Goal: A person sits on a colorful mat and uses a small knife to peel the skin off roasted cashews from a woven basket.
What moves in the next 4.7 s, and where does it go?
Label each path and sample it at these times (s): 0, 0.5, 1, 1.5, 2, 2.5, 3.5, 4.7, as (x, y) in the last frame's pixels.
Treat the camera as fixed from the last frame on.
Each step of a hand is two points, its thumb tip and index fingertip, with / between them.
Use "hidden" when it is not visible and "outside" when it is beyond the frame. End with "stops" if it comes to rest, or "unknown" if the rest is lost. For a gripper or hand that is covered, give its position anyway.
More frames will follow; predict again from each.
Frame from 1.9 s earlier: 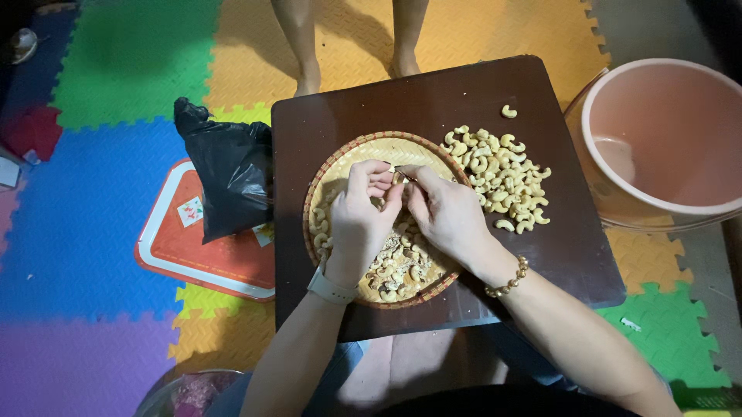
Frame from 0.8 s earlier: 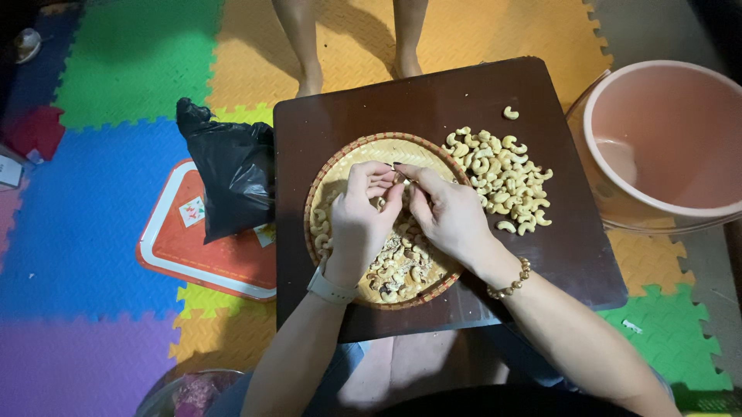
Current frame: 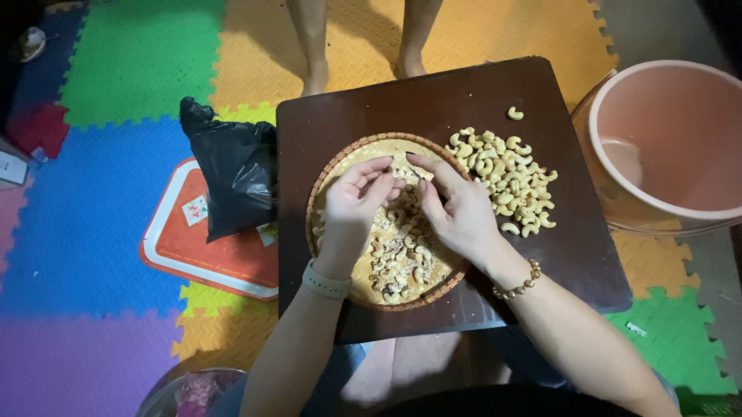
left hand: (390, 178)/(389, 161) (392, 177)/(388, 168) (398, 179)/(391, 174) (399, 181)/(391, 178) (403, 185)/(395, 180) (396, 181)/(389, 159) (397, 181)/(393, 159) (392, 178)/(392, 154)

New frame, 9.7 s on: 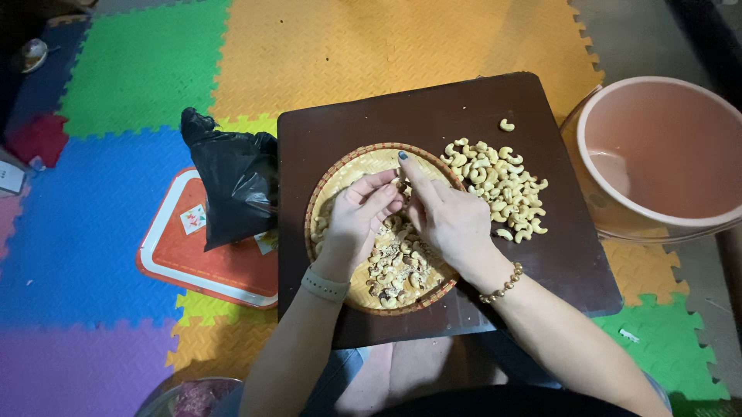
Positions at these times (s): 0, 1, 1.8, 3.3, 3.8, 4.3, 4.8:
small peeling knife: (406, 191) (419, 179) (402, 197) (408, 186) stops
cashew nut: (400, 178) (392, 177) (383, 177) (395, 179) stops
left hand: (393, 187)/(395, 174) (387, 189)/(385, 165) (375, 178)/(379, 166) (384, 180)/(388, 174) (391, 184)/(385, 165) (391, 187)/(386, 168) (396, 187)/(388, 167)
right hand: (418, 194)/(404, 160) (423, 191)/(412, 158) (408, 205)/(395, 175) (414, 194)/(400, 161) stops

